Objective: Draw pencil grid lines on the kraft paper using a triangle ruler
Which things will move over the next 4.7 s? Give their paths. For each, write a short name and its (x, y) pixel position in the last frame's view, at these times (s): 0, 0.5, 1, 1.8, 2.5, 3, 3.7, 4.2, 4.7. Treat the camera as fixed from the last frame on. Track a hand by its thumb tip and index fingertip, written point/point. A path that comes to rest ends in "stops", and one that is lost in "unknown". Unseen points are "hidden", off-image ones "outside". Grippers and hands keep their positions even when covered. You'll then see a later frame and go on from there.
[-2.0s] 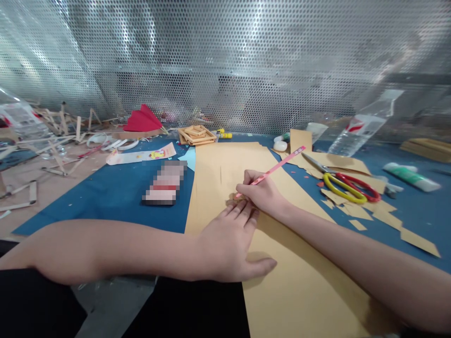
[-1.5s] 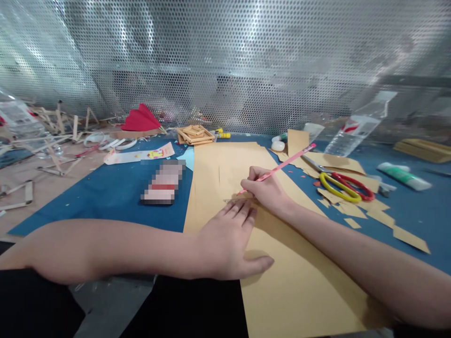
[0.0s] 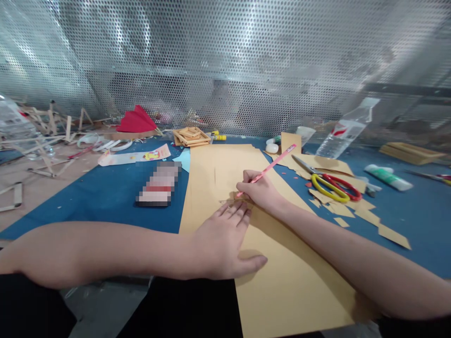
pink pencil: (266, 170) (266, 171) (356, 265) (325, 265) (284, 160) (262, 175) stops
clear triangle ruler: (229, 204) (229, 203) (236, 204) (239, 207) (237, 207) (233, 208) stops
large kraft paper sheet: (277, 253) (277, 253) (280, 250) (260, 199) (255, 200) stops
right hand: (242, 189)/(253, 187) (240, 188)/(253, 187) (289, 226)/(273, 207) (277, 243)/(264, 206) (240, 165)/(232, 172) (224, 176)/(227, 187) (223, 178)/(229, 190) stops

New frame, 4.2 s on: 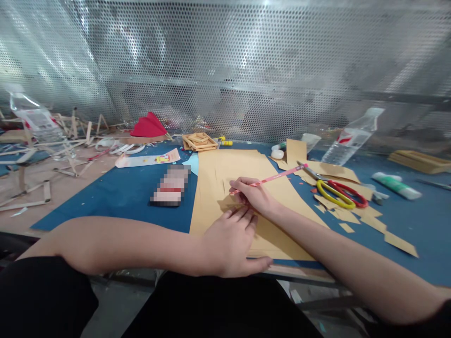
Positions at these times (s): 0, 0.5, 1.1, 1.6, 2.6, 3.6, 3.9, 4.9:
right hand: (232, 182)/(237, 194) (233, 183)/(237, 194) (235, 183)/(235, 185) (236, 196)/(245, 195) (236, 197)/(243, 196) (239, 196)/(247, 195) (239, 196)/(247, 195) (242, 195)/(252, 193)

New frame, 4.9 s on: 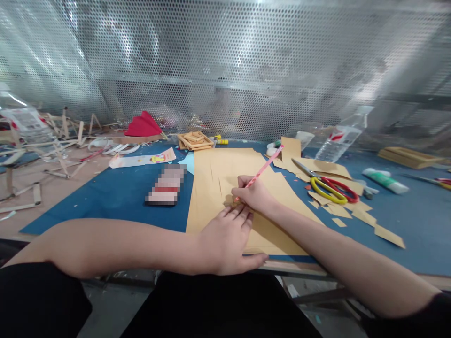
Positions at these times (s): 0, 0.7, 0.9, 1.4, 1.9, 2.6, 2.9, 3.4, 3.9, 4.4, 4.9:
pink pencil: (259, 173) (261, 171) (261, 171) (261, 170) (337, 187) (273, 197) (272, 194) (271, 195) (270, 195) (266, 194) (265, 195)
clear triangle ruler: (236, 208) (236, 209) (236, 209) (236, 208) (250, 235) (246, 240) stops
right hand: (237, 193)/(247, 191) (241, 191)/(250, 190) (241, 192)/(249, 191) (241, 190)/(250, 190) (260, 170)/(255, 185) (236, 212)/(239, 211) (230, 210)/(239, 212) (230, 211)/(237, 212) (230, 211)/(237, 212) (235, 220)/(248, 220) (234, 222)/(247, 221)

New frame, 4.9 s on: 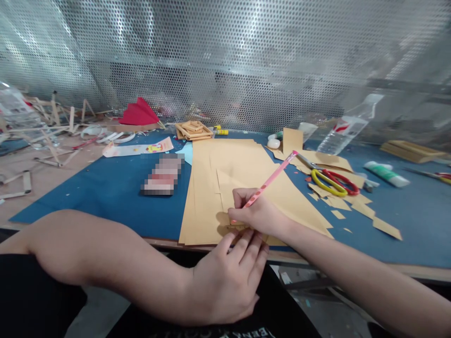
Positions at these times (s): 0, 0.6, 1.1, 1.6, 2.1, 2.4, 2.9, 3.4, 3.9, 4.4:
pink pencil: (265, 186) (269, 183) (269, 183) (269, 182) (270, 182) (269, 182) (272, 179) (271, 180) (270, 180) (305, 172)
clear triangle ruler: (244, 232) (244, 231) (244, 231) (243, 232) (244, 230) (244, 230) (245, 229) (246, 230) (245, 230) (252, 243)
right hand: (232, 212)/(245, 212) (235, 210)/(248, 210) (238, 212)/(250, 210) (237, 211)/(250, 209) (240, 211)/(253, 209) (240, 210)/(253, 208) (243, 209)/(257, 207) (243, 210)/(257, 208) (244, 209)/(257, 208) (247, 181)/(256, 195)

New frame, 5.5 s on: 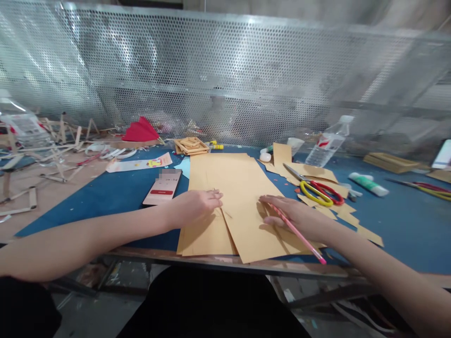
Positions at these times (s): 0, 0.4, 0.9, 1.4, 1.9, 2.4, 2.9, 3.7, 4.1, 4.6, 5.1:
pink pencil: (296, 232) (261, 168) (258, 175) (260, 175) (259, 174) (263, 176) (254, 177) stops
clear triangle ruler: (222, 208) (218, 205) (219, 197) (220, 200) stops
left hand: (213, 209)/(223, 206) (216, 216)/(219, 206) (211, 200)/(221, 194) (220, 203)/(220, 199) (223, 205)/(223, 196) (222, 205)/(225, 196) (222, 204)/(224, 195) (223, 206)/(224, 196) stops
right hand: (265, 217)/(259, 200) (230, 168)/(229, 184) (227, 176)/(227, 179) (227, 178)/(225, 179) (227, 176)/(226, 177) (228, 178)/(226, 178) (225, 178)/(228, 178) (226, 174)/(229, 179) (227, 179)/(234, 182) stops

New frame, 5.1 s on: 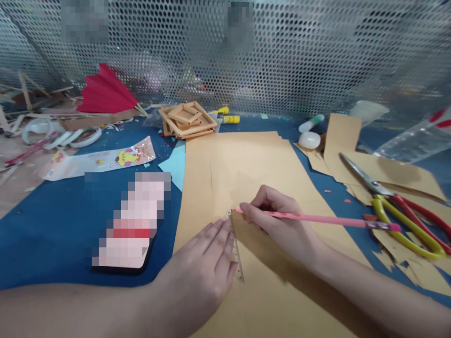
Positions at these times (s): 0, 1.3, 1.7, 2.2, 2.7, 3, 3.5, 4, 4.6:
pink pencil: (314, 219) (303, 212) (350, 256) (355, 281) (350, 273) (348, 274) (298, 272) (284, 277) (278, 273)
clear triangle ruler: (235, 250) (234, 249) (234, 250) (240, 292) (240, 307) (236, 321) (215, 283) (193, 278) (209, 265)
left hand: (231, 265)/(236, 241) (235, 265)/(236, 240) (234, 268)/(235, 243) (242, 309)/(242, 267) outside/(242, 279) outside/(244, 295) (229, 308)/(222, 274) (210, 279)/(205, 251) (227, 276)/(223, 255)
right hand: (243, 205)/(259, 215) (247, 237)/(268, 243) (254, 234)/(261, 235) (253, 242)/(271, 253) (259, 247)/(268, 247) (260, 251)/(265, 252) (263, 241)/(252, 234) (256, 243)/(248, 233) (255, 241)/(249, 234)

